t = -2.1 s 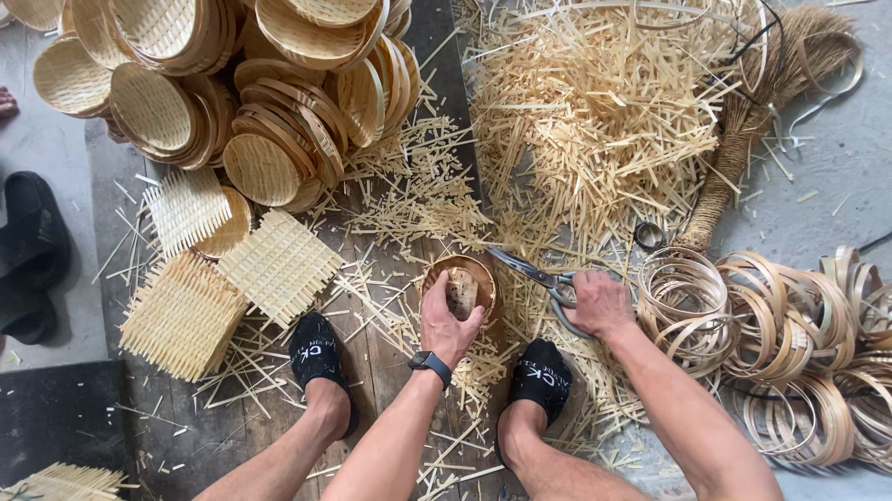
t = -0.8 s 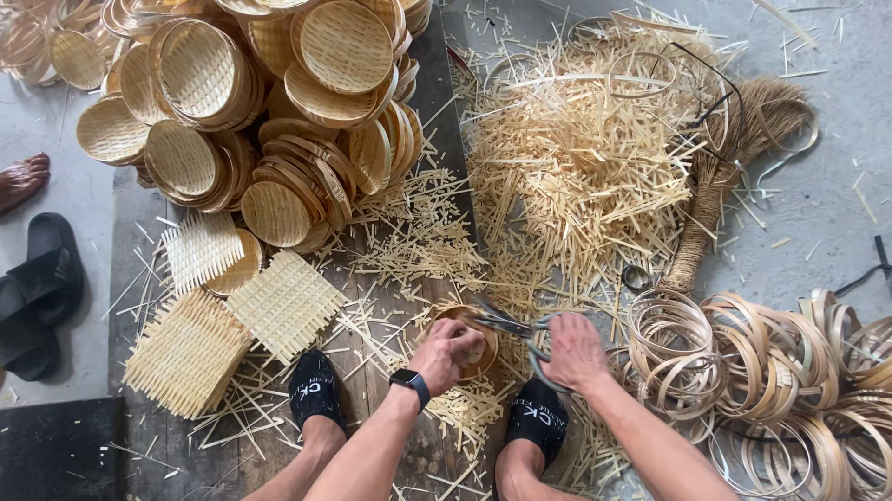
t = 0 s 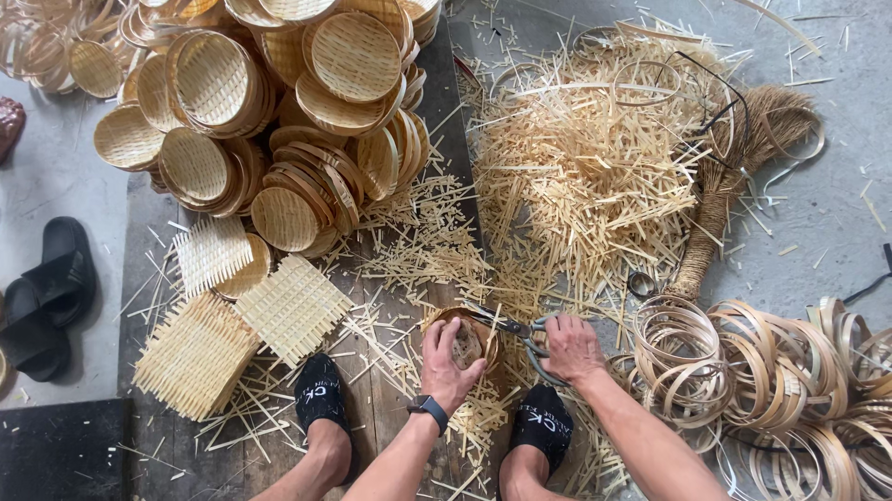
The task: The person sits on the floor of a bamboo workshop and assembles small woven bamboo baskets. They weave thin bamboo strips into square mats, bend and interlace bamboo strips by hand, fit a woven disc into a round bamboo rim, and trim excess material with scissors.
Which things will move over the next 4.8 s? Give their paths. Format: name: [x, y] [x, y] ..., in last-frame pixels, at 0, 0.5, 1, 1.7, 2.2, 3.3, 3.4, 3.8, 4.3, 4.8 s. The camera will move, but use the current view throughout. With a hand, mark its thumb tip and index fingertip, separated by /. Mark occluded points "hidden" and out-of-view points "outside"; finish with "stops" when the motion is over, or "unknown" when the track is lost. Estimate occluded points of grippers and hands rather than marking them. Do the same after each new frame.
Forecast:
large metal scissors: [517, 330] [517, 328] [516, 331] [538, 322] [554, 309] [562, 300] stops
round wooden mold with handle: [463, 342] [464, 338] [468, 343] [465, 347] [465, 353] [472, 344] [472, 346] [470, 345] [479, 351] [485, 358]
small round woven basket: [461, 341] [465, 337] [467, 343] [463, 347] [464, 351] [470, 346] [470, 347] [452, 337] [468, 337] [437, 335]
left hand: [480, 364]/[455, 319] [468, 361]/[455, 319] [453, 363]/[472, 322] [456, 377]/[482, 345] [448, 340]/[444, 313] [452, 366]/[454, 363] [457, 369]/[458, 366] [442, 353]/[441, 338] [458, 319]/[461, 315] [419, 292]/[427, 314]
right hand: [540, 345]/[555, 329] [539, 352]/[552, 327] [545, 348]/[556, 336] [555, 339]/[571, 330] [568, 338]/[589, 333] [500, 347]/[494, 352] [498, 347]/[494, 353] [499, 339]/[498, 358] [468, 355]/[476, 350] [490, 362]/[490, 371]

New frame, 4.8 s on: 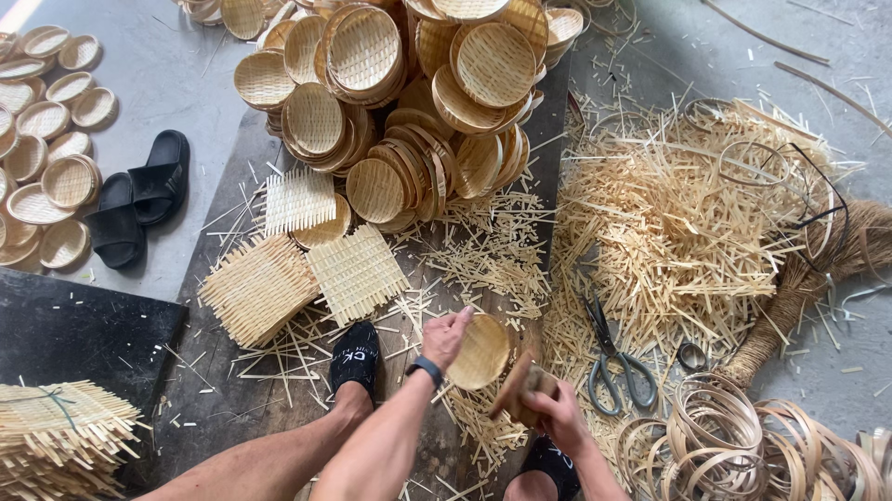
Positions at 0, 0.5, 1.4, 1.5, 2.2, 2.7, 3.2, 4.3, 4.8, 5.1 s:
round wooden mold with handle: [521, 388] [545, 388] [497, 368] [496, 368] hidden hidden hidden hidden hidden hidden
small round woven basket: [475, 351] [437, 25] hidden hidden hidden hidden hidden hidden hidden hidden
woven bamboo mat: [358, 273] [358, 273] [358, 269] [362, 266] [492, 372] [482, 378] [473, 384] [496, 385] stops
bamboo rim ring: hidden hidden hidden hidden hidden hidden hidden [646, 362] [561, 449] [545, 430]
left hand: [472, 305]/[470, 328] [438, 181]/[464, 191] [346, 289]/[323, 296] [346, 287]/[335, 292] [462, 354]/[432, 320] [451, 383]/[443, 372] [448, 386]/[414, 350] [610, 379]/[626, 365] [534, 335]/[548, 367] [510, 301]/[507, 362]
right hand: [527, 394]/[522, 402] [553, 394]/[543, 394] [523, 376]/[516, 374] [526, 376]/[519, 377] [515, 386]/[526, 388] [505, 399]/[518, 392] [657, 399]/[675, 404] [609, 433]/[635, 417] [547, 387]/[553, 372] [529, 362]/[529, 352]

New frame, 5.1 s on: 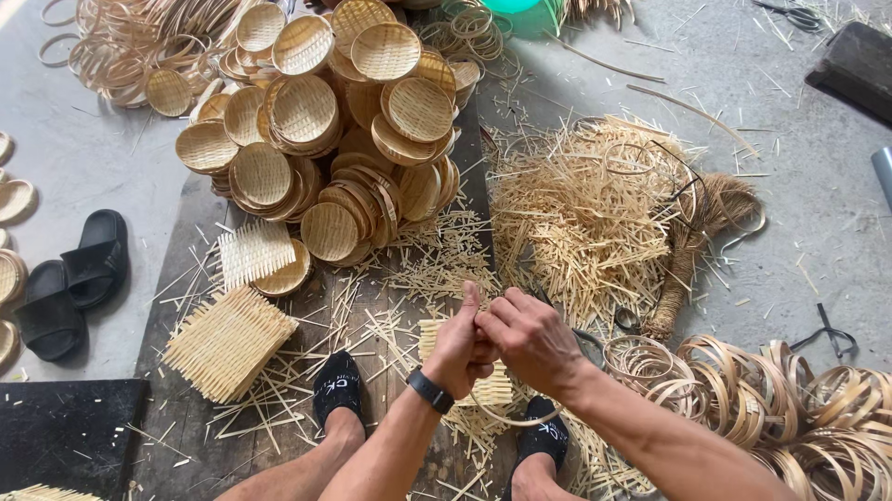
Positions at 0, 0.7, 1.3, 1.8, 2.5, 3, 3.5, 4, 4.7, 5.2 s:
woven bamboo mat: [467, 363] [467, 363] [467, 363] [467, 363] [467, 363] [467, 363] [467, 363] [480, 369] [483, 379] [482, 376]
bamboo rim ring: [513, 379] [472, 322] [477, 360] [465, 362] [461, 368] [465, 373] [463, 371] [471, 382] stops
left hand: [463, 283]/[471, 333] [420, 285]/[431, 298] [454, 312]/[439, 327] [438, 339]/[432, 337] [435, 354]/[429, 348] [437, 360]/[430, 355] [437, 360]/[430, 354] [476, 338]/[477, 326] [469, 345]/[470, 334] [470, 336]/[466, 336]
right hand: [488, 327]/[486, 318] [521, 286]/[510, 308] [496, 314]/[511, 336] [499, 351]/[501, 344] [490, 357]/[494, 352] [491, 360]/[495, 355] [488, 359]/[494, 355] [457, 397]/[454, 415] [457, 412]/[460, 420] [485, 373]/[498, 389]

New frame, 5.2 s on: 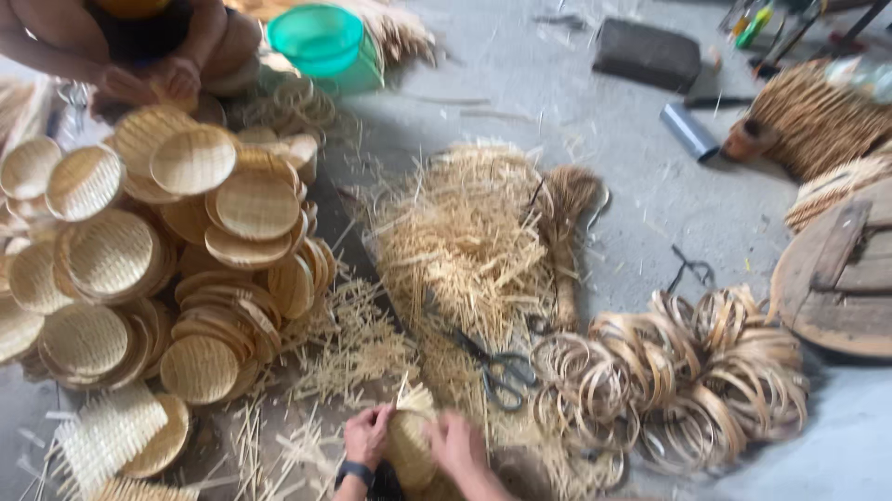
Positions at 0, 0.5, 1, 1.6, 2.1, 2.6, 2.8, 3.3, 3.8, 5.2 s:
large metal scissors: [489, 363] [489, 363] [489, 363] [489, 363] [478, 357] [482, 386] [459, 392] [449, 393] [443, 395] [452, 396]
round wooden mold with handle: hidden hidden hidden [414, 417] [382, 426] [403, 419] [402, 422] [402, 428] [407, 425] [396, 428]
woven bamboo mat: [411, 438] [407, 439] [400, 447] [422, 425] [386, 416] [398, 403] [395, 406] [394, 412] [400, 412] [390, 413]
bamboo rim ring: [411, 444] [407, 450] [400, 459] [416, 420] [383, 427] [404, 419] [402, 421] [402, 428] [408, 427] [396, 428]
left hand: [394, 394]/[391, 394] [390, 402]/[384, 400] [365, 441]/[364, 444] [395, 419]/[387, 400] [407, 444]/[373, 418] [394, 446]/[409, 404] [418, 450]/[392, 406] [411, 452]/[401, 411] [413, 446]/[393, 409] [418, 456]/[410, 416]
right hand: [423, 423]/[441, 432] [400, 402]/[411, 398] [368, 421]/[383, 420] [507, 327]/[517, 319] [491, 390]/[501, 357] [484, 408]/[501, 396] [473, 410]/[484, 380] [477, 399]/[478, 382] [467, 401]/[476, 381] [481, 391]/[485, 383]

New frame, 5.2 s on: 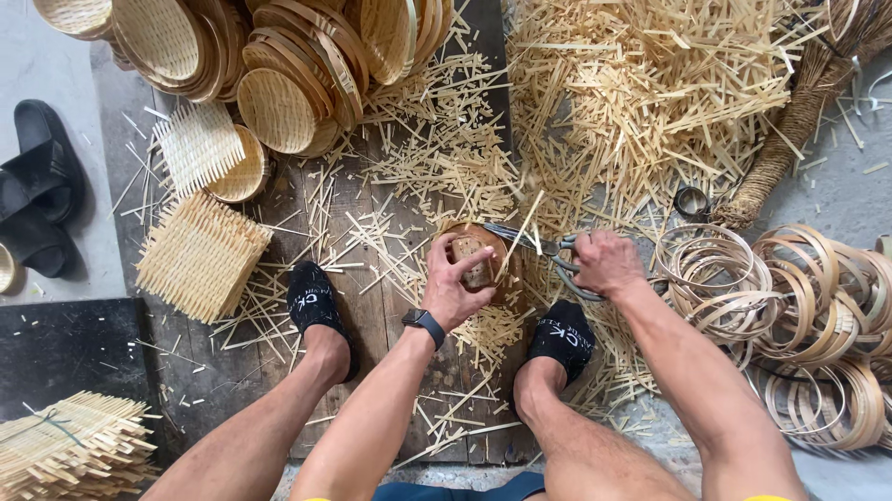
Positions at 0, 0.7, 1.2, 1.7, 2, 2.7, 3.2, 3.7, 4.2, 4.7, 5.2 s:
large metal scissors: [544, 246] [540, 249] [542, 249] [545, 246] [585, 228] [590, 231] [590, 231] [590, 231] [590, 231] [587, 245] [555, 282]
round wooden mold with handle: [471, 259] [474, 263] [475, 263] [478, 269] [486, 269] [495, 294] [496, 293] [488, 290] [474, 279] stops
woven bamboo mat: [471, 259] [474, 264] [475, 263] [478, 269] [486, 269] [494, 291] [494, 293] [488, 290] [472, 281] [472, 276] [475, 273]
bamboo rim ring: [471, 259] [474, 264] [475, 263] [478, 269] [486, 269] [494, 291] [494, 293] [488, 290] [472, 281] [472, 276] [475, 273]
left hand: [484, 294]/[491, 254] [473, 287]/[483, 239] [464, 287]/[490, 249] [472, 299]/[499, 267] [499, 300]/[488, 250] [483, 266]/[478, 252] [451, 268]/[453, 262] [462, 301]/[469, 304] [442, 272]/[442, 263] [493, 299]/[429, 253] [492, 297]/[437, 244]
right hand: [578, 255]/[588, 249] [571, 260]/[580, 249] [575, 261]/[585, 253] [577, 258]/[588, 256] [582, 256]/[620, 238] [517, 267]/[519, 262] [532, 289]/[528, 289] [513, 300]/[514, 305] [543, 267]/[552, 257] [585, 286]/[581, 274] [544, 313]/[561, 326]

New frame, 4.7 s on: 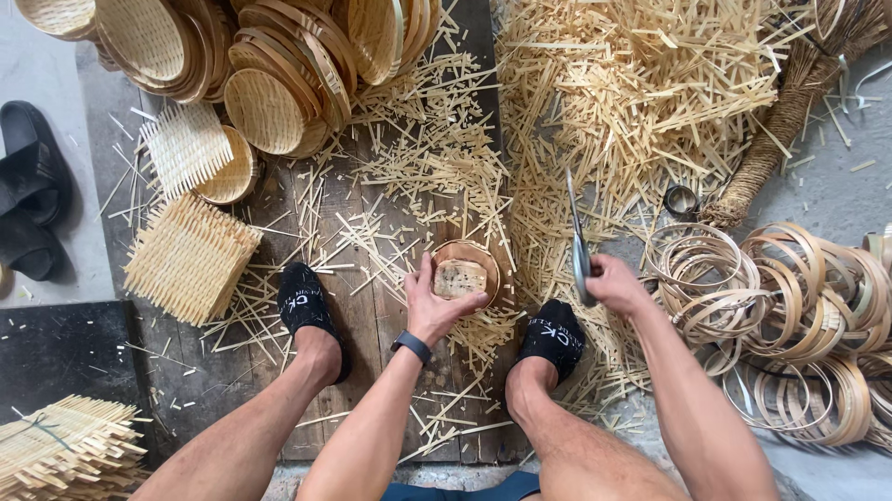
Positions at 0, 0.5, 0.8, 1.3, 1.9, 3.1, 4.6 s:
large metal scissors: [578, 244] [546, 280] [547, 281] [584, 239] [582, 228] stops
round wooden mold with handle: [463, 277] [466, 272] [470, 274] [466, 270] [496, 268] [530, 278] [467, 247]
woven bamboo mat: [464, 276] [467, 272] [471, 274] [466, 271] [488, 249] [411, 214] hidden
bamboo rim ring: [464, 276] [467, 272] [471, 274] [466, 271] [488, 249] [411, 214] hidden
woven bamboo mat: [191, 257] [191, 257] [191, 257] [191, 257] [191, 257] [191, 257] [183, 240]
left hand: [485, 298]/[421, 252] [484, 297]/[429, 243] [490, 292]/[429, 250] [487, 296]/[424, 241] [476, 253]/[479, 236] [379, 174]/[383, 175] [141, 242]/[147, 244]
right hand: [576, 285]/[573, 272] [536, 312]/[553, 324] [556, 306]/[587, 290] [568, 270]/[609, 262] [483, 282]/[511, 265] [540, 286]/[533, 270] [521, 256]/[512, 260]

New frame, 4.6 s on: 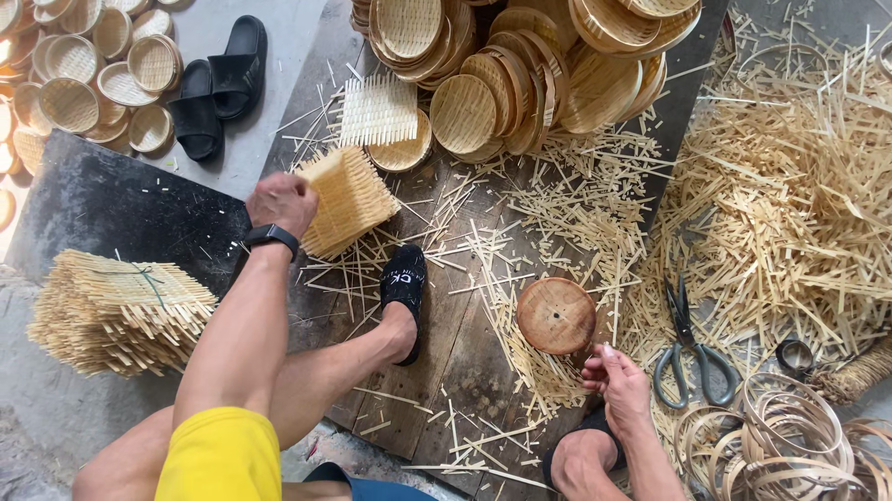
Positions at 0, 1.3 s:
woven bamboo mat: [339, 199] [539, 336]
left hand: [305, 185]/[307, 188] [503, 305]/[474, 273]
right hand: [608, 350]/[593, 348] [732, 431]/[760, 425]

